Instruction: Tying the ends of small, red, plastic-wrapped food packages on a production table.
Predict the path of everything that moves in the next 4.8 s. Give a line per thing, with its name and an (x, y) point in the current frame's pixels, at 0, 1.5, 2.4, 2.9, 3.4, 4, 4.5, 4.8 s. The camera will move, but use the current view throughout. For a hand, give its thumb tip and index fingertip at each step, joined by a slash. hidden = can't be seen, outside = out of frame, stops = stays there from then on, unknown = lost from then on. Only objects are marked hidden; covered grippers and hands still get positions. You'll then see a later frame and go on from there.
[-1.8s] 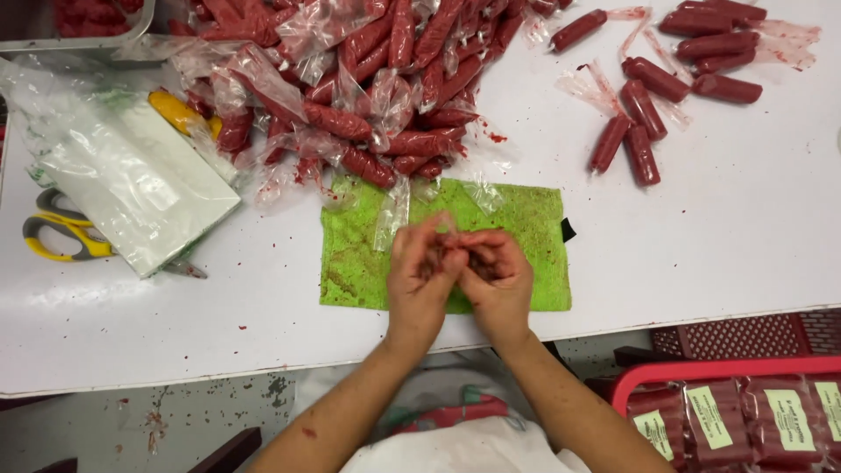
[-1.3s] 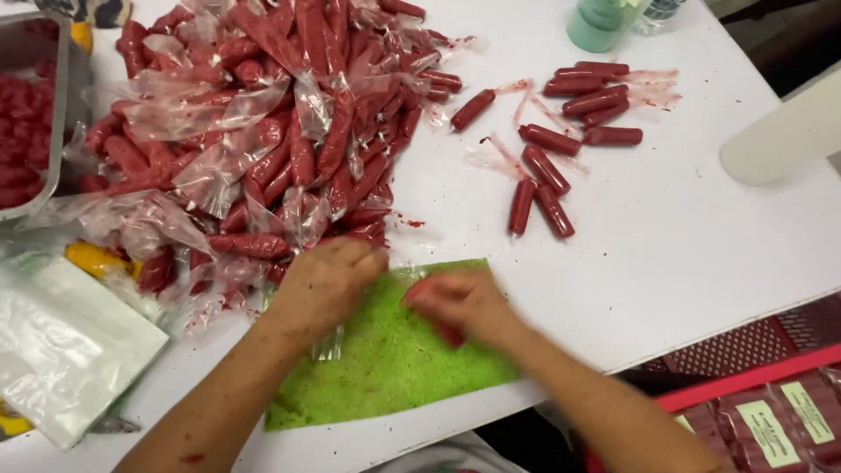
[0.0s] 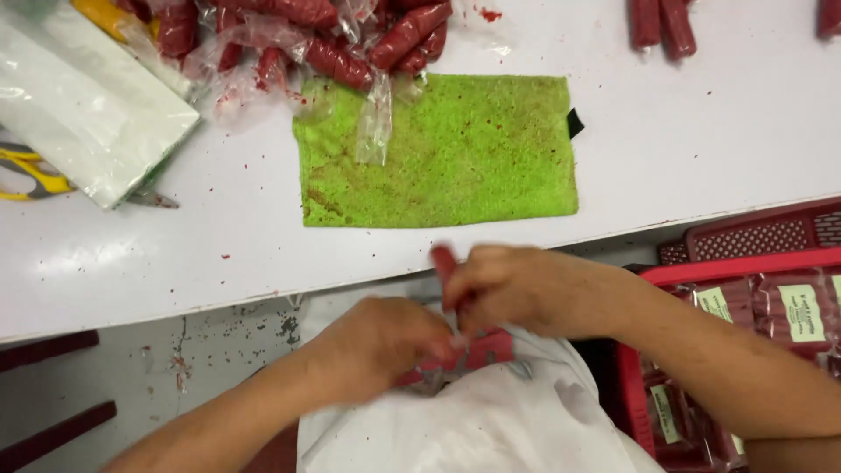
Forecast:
red plastic-wrapped sausage: (449, 273) (468, 188) outside stops
red plastic-wrapped sausage: hidden hidden (460, 94) (455, 146) (448, 212) (400, 419) (441, 171) (442, 181)
left hand: (439, 356)/(449, 364) (478, 238)/(443, 211) (433, 126)/(433, 101) (448, 180)/(447, 171) (256, 272)/(350, 260) (424, 326)/(424, 329) (424, 175)/(426, 164) (459, 211)/(449, 165)
right hand: (475, 323)/(461, 339) (479, 171)/(484, 161) (474, 145)/(477, 65) (458, 206)/(440, 202) (428, 272)/(430, 269) (474, 363)/(471, 376) (448, 170)/(444, 172) (457, 195)/(441, 197)

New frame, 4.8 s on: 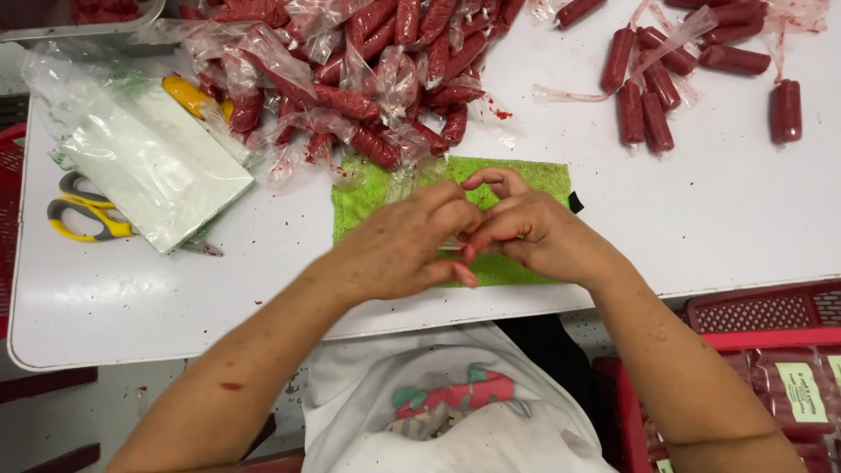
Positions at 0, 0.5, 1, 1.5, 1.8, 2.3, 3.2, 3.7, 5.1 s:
red plastic-wrapped sausage: (470, 244) (481, 236) (558, 203) (594, 41) stops
red plastic-wrapped sausage: hidden hidden hidden (421, 228) (454, 258) (516, 238) (486, 276) (441, 293) (469, 280)
left hand: (475, 268)/(469, 228) (469, 219)/(475, 206) (346, 126)/(352, 114) (422, 214)/(426, 214) (439, 262)/(450, 232) (440, 254)/(430, 207) (442, 357)/(449, 367) (483, 296)/(488, 310) (458, 243)/(466, 244)
right hand: (474, 254)/(460, 254) (462, 236)/(489, 209) (557, 169)/(556, 156) (438, 252)/(437, 158) (460, 265)/(454, 224) (502, 229)/(486, 227) (462, 351)/(459, 345) (477, 275)/(479, 273) (453, 261)/(439, 265)

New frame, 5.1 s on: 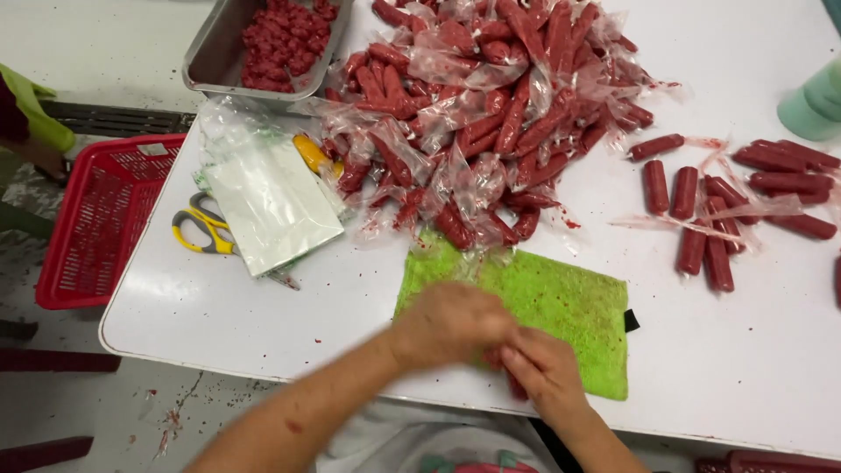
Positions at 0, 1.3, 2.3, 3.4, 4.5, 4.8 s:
red plastic-wrapped sausage: (510, 372) (649, 214) stops
red plastic-wrapped sausage: hidden (515, 362) (523, 378) (543, 340) (647, 248) (647, 248)
red plastic-wrapped sausage: hidden hidden hidden hidden (557, 200) (542, 335)
left hand: (515, 337)/(525, 340) (479, 418)/(493, 443) (544, 337)/(534, 329) (562, 328)/(573, 328) (598, 115)/(623, 105) (544, 302)/(554, 302)
right hand: (508, 353)/(490, 352) (494, 426)/(494, 415) (545, 359)/(544, 363) (541, 334)/(522, 313) (579, 166)/(568, 145) (559, 342)/(541, 355)

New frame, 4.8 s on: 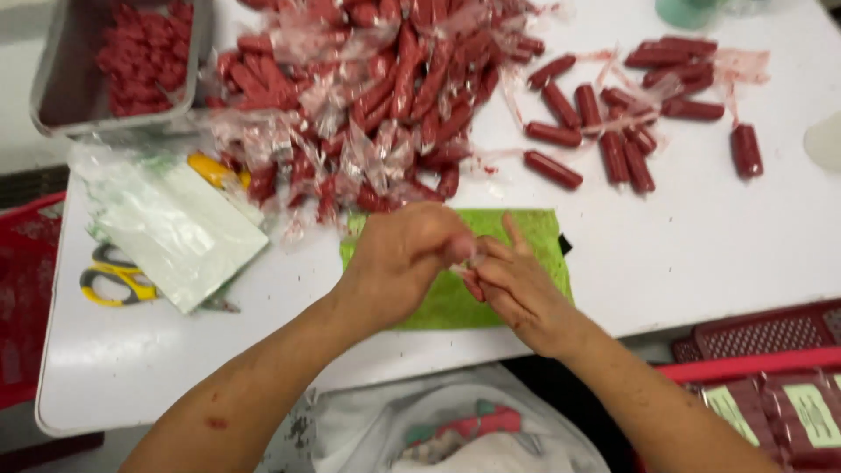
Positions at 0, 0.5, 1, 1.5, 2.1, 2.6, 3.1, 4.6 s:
red plastic-wrapped sausage: (473, 280) (456, 344) (443, 283) (455, 285) (491, 301) (528, 217) (564, 136) (564, 136)
red plastic-wrapped sausage: hidden hidden hidden hidden hidden (483, 37) (488, 314) (427, 272)
left hand: (458, 250)/(467, 247) (434, 415)/(437, 435) (464, 319)/(472, 336) (473, 300)/(448, 289) (468, 215)/(478, 223) (482, 10)/(489, 15) (367, 344)/(400, 343) (456, 317)/(459, 325)
right hand: (481, 282)/(471, 299) (461, 411)/(446, 411) (457, 301)/(456, 297) (467, 292)/(449, 284) (481, 255)/(468, 271) (496, 60)/(490, 26) (476, 342)/(473, 344) (467, 300)/(460, 305)

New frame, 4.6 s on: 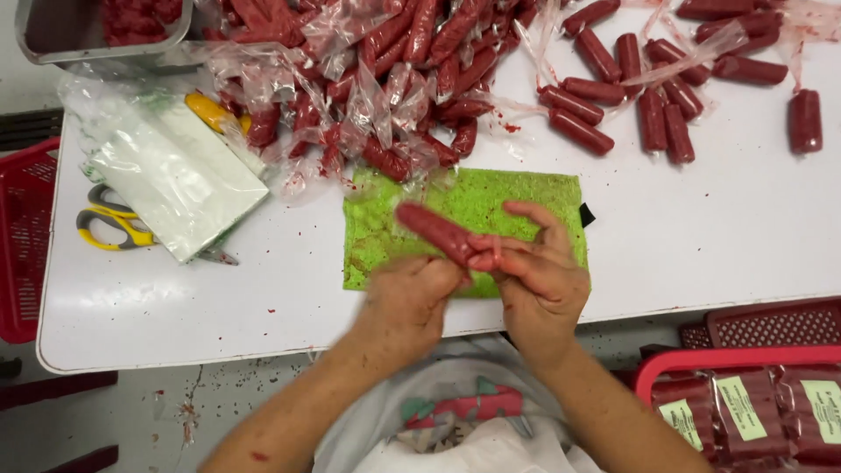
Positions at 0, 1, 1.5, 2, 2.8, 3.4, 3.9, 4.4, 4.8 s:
red plastic-wrapped sausage: (435, 231) (471, 247) (460, 260) (498, 242) (573, 86) stops
red plastic-wrapped sausage: hidden hidden hidden hidden (458, 208) (545, 325) (454, 318) (427, 327) (458, 285)
left hand: (463, 279)/(465, 288) (458, 230)/(461, 224) (465, 234)/(470, 207) (450, 141)/(451, 146) (459, 225)/(443, 205) (484, 350)/(468, 365) (429, 398)/(433, 411) (448, 304)/(467, 327) (428, 263)/(438, 262)
right hand: (476, 261)/(468, 266) (457, 247)/(479, 229) (465, 237)/(459, 228) (486, 196)/(475, 199) (462, 201)/(440, 206) (503, 308)/(491, 311) (456, 379)/(446, 383) (454, 290)/(455, 286) (456, 284)/(452, 289)

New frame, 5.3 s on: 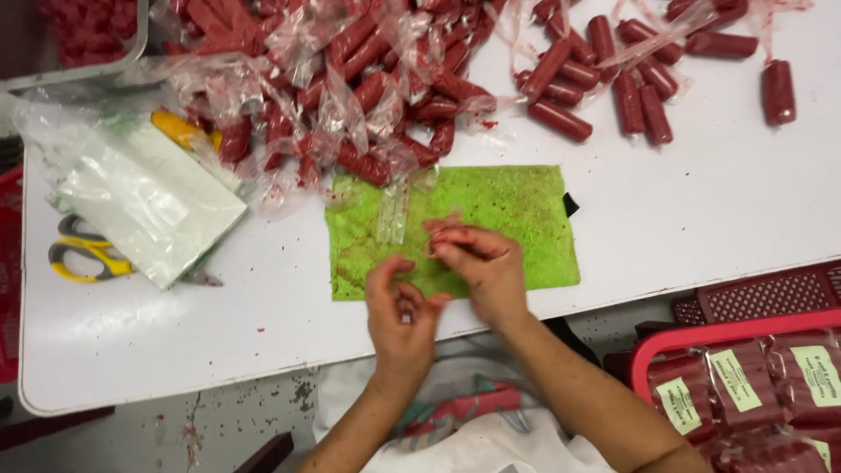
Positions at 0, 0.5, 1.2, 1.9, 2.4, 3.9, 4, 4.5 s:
red plastic-wrapped sausage: (440, 243) (477, 280) (648, 60) stops
red plastic-wrapped sausage: hidden hidden (471, 138) (436, 319) (486, 430) (461, 241) (470, 251) (548, 94)
left hand: (448, 286)/(404, 251) (441, 230)/(445, 223) (449, 38)/outside (408, 372)/(442, 404) (437, 400)/(449, 393) (477, 225)/(492, 224) (488, 236)/(500, 239) outside
right hand: (428, 252)/(436, 232) (462, 256)/(466, 263) (459, 97)/(441, 119) (430, 378)/(433, 377) (497, 427)/(507, 437) (481, 230)/(477, 224) (478, 239)/(473, 231) (549, 121)/(544, 98)

